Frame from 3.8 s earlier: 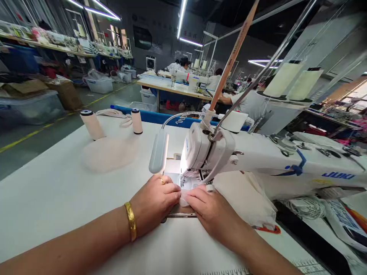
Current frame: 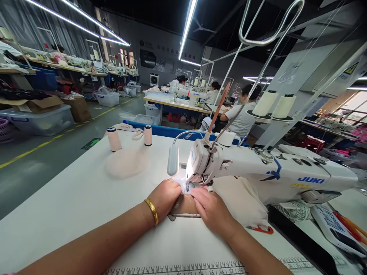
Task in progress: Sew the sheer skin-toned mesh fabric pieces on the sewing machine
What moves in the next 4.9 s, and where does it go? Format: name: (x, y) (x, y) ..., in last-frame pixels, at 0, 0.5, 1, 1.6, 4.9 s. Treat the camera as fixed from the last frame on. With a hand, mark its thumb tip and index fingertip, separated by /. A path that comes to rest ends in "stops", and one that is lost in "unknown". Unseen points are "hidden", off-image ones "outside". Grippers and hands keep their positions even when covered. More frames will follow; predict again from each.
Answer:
sheer skin-toned mesh piece: (185, 187) (159, 208) (121, 170) (129, 166) (127, 162)
left hand: (174, 194)/(177, 201) (148, 219)/(150, 215) (117, 150)/(110, 158) (113, 150)/(112, 151) unknown
right hand: (199, 198)/(188, 197) (162, 212)/(165, 215) (137, 166)/(145, 170) (143, 151)/(147, 150) (202, 221)/(199, 229)

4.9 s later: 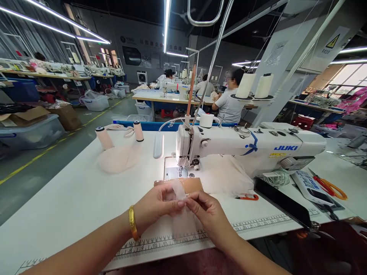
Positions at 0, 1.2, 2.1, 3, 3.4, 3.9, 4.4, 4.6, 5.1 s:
sheer skin-toned mesh piece: (182, 210) (184, 223) (178, 204) stops
right hand: (188, 197)/(188, 206) (181, 205)/(186, 208) (178, 182)/(179, 183) (180, 180)/(182, 183) stops

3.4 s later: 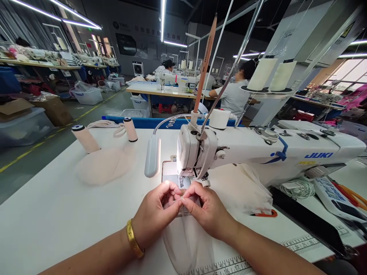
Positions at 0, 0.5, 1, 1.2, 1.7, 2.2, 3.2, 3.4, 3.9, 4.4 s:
sheer skin-toned mesh piece: (186, 235) (185, 236) (185, 235) (185, 235) (185, 233) (187, 234) (188, 224) (187, 221) (188, 218) (184, 196)
left hand: (184, 200)/(178, 200) (184, 203)/(176, 206) (185, 203)/(181, 206) (184, 202)/(177, 207) (186, 200)/(183, 208) (180, 201)/(171, 212) (179, 199)/(185, 197) (179, 199)/(187, 195) (179, 211)/(184, 201) (172, 198)/(179, 202)
right hand: (184, 199)/(186, 203) (185, 200)/(187, 205) (185, 201)/(186, 205) (185, 200)/(187, 204) (186, 198)/(187, 204) (186, 198)/(187, 204) (194, 192)/(184, 191) (194, 191)/(184, 188) (193, 195)/(188, 193) (192, 197)/(193, 205)

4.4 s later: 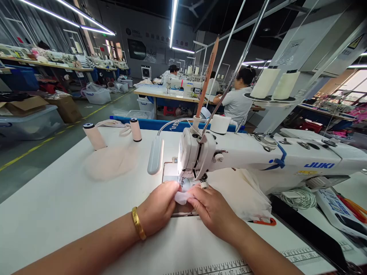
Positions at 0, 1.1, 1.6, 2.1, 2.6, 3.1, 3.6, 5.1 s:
sheer skin-toned mesh piece: (183, 196) (181, 206) (184, 205) (183, 200) (182, 191) (182, 199) (183, 196) (181, 190)
left hand: (171, 198)/(177, 202) (184, 203)/(180, 212) (180, 205)/(185, 210) (175, 195)/(182, 200) (172, 191)/(180, 198) (173, 201)/(182, 208) (176, 198)/(182, 202) (170, 187)/(177, 192)
right hand: (191, 197)/(191, 206) (186, 205)/(194, 217) (183, 222)/(193, 220) (183, 221)/(185, 209) (191, 190)/(187, 198) (184, 216)/(189, 215) (185, 208)/(186, 207) (184, 200)/(180, 189)

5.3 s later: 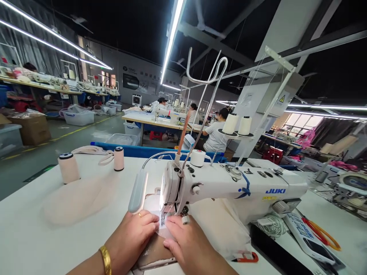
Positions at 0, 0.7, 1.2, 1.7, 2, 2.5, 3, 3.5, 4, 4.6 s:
sheer skin-toned mesh piece: (163, 227) (157, 226) (160, 243) (163, 244) (170, 239) (166, 242) (167, 245) (166, 239) (162, 234) (163, 241)
left hand: (151, 226)/(158, 234) (147, 233)/(153, 232) (155, 258)/(151, 253) (154, 263)/(160, 249) (154, 263)/(162, 248) (159, 263)/(166, 252) (161, 263)/(167, 256) (158, 246)/(165, 243) (152, 236)/(162, 241) (157, 250)/(162, 263)
right hand: (165, 242)/(163, 229) (165, 245)/(164, 240) (173, 250)/(168, 248) (178, 247)/(173, 245) (185, 233)/(185, 240) (178, 249)/(164, 254) (182, 249)/(168, 253) (185, 244)/(170, 249) (174, 241)/(163, 237) (168, 252)/(172, 264)

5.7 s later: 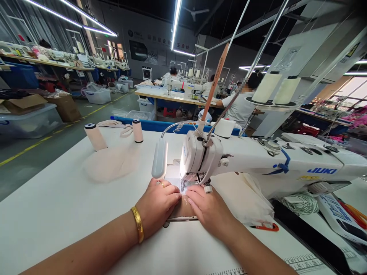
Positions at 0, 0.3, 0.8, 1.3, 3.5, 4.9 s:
sheer skin-toned mesh piece: (183, 192) (184, 189) (172, 194) (162, 214) (182, 215) (179, 208)
left hand: (175, 195)/(182, 201) (176, 195)/(182, 196) (174, 214)/(170, 208) (151, 190)/(152, 191) (170, 222)/(165, 220) (172, 205)/(183, 202)
right hand: (193, 198)/(185, 198) (192, 196)/(185, 190) (182, 212)/(172, 203) (175, 245)/(169, 246) (179, 220)/(177, 210) (187, 206)/(186, 211)

